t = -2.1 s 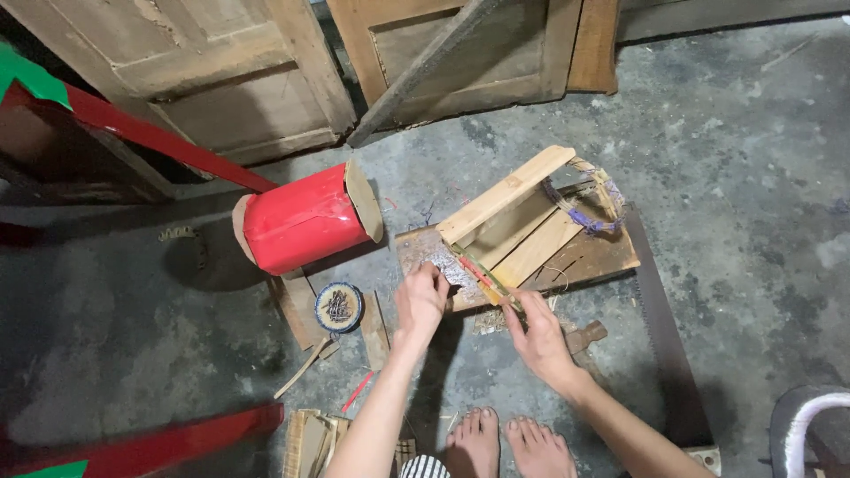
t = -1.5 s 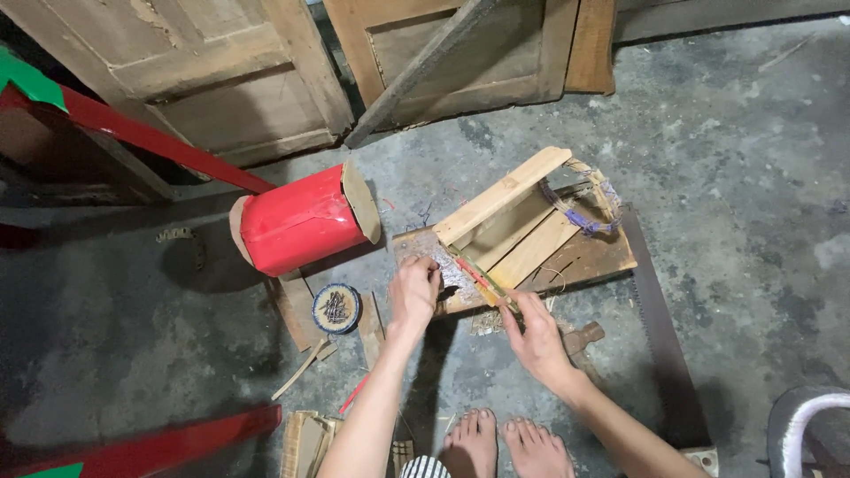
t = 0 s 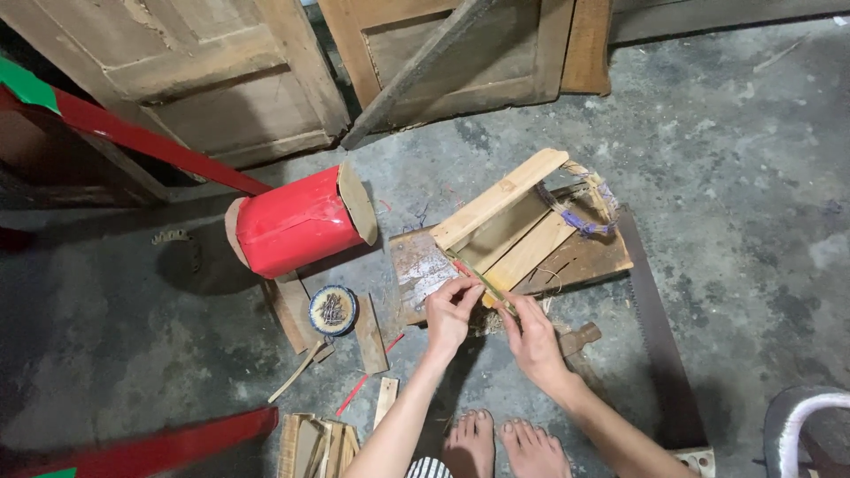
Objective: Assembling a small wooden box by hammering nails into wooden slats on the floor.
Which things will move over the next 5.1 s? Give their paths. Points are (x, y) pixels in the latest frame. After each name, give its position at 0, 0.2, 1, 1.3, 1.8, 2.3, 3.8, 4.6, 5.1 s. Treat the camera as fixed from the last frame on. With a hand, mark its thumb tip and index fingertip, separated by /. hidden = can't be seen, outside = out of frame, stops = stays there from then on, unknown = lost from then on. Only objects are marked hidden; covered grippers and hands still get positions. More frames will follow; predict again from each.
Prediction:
claw hammer: (578, 355) (578, 355) (578, 355) (578, 355) (578, 355) (578, 355) (577, 361) (533, 296) (529, 297)
right hand: (502, 310)/(497, 307) (501, 310)/(497, 307) (503, 311)/(497, 307) (504, 312)/(498, 307) (503, 312)/(497, 308) (503, 312)/(497, 307) (581, 395)/(594, 382) (532, 319)/(527, 297) (527, 319)/(541, 326)

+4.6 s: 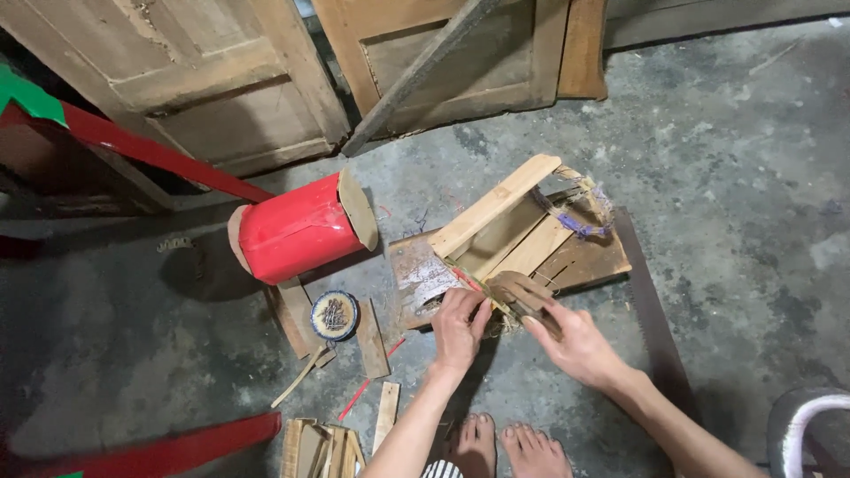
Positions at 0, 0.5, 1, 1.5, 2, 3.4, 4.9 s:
right hand: (531, 323)/(526, 301) (526, 323)/(540, 330) (525, 322)/(545, 336) (530, 326)/(539, 324) (525, 325)/(531, 318) (538, 322)/(550, 329) (527, 317)/(545, 329)

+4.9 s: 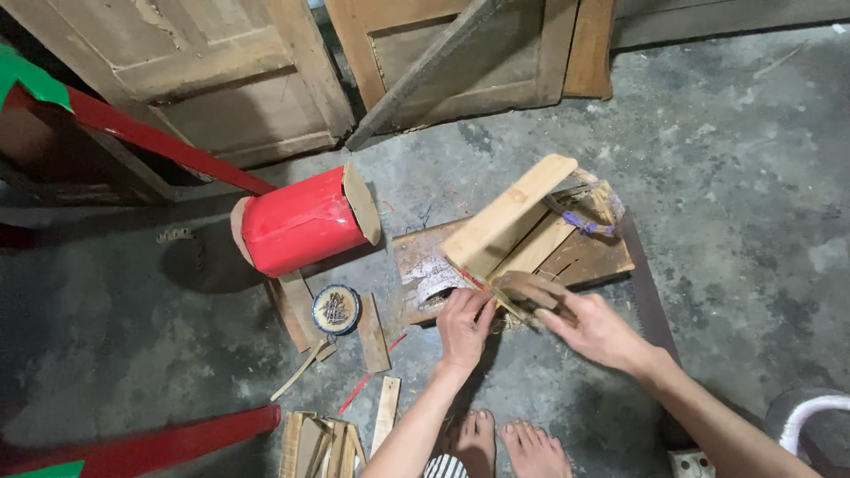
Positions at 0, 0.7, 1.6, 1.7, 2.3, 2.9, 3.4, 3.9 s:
claw hammer: (538, 295) (573, 322) (541, 393) stops
left hand: (494, 298)/(493, 301) (493, 302)/(492, 295) (493, 298)/(494, 298) (492, 298)/(495, 298) (484, 292)/(485, 291) (468, 271)/(466, 271) stops
right hand: (535, 314)/(553, 327) (578, 349)/(577, 333) (616, 267)/(653, 233) (605, 239)/(648, 199) (614, 254)/(609, 254) (588, 290)/(588, 283) (578, 343)/(587, 327) (477, 304)/(482, 264)

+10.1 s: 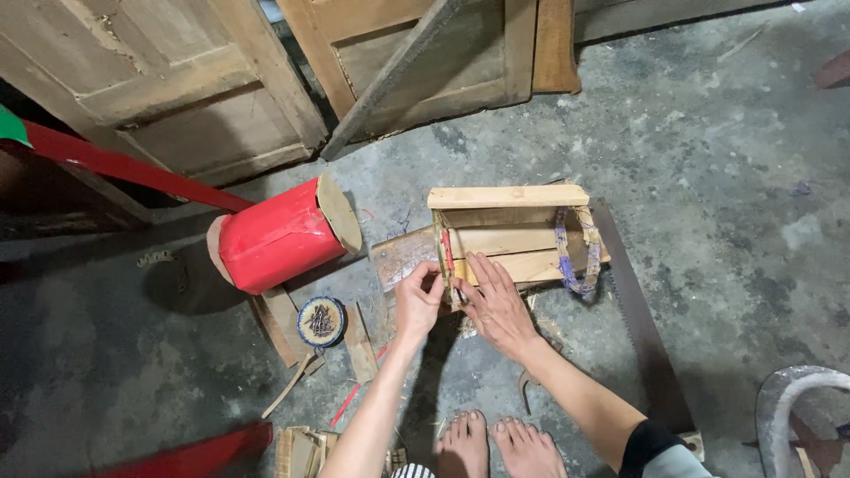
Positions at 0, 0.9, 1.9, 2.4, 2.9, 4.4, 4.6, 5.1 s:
right hand: (460, 303)/(452, 276) (463, 303)/(453, 276) (463, 303)/(451, 280) (470, 308)/(450, 284) (474, 310)/(451, 282) stops

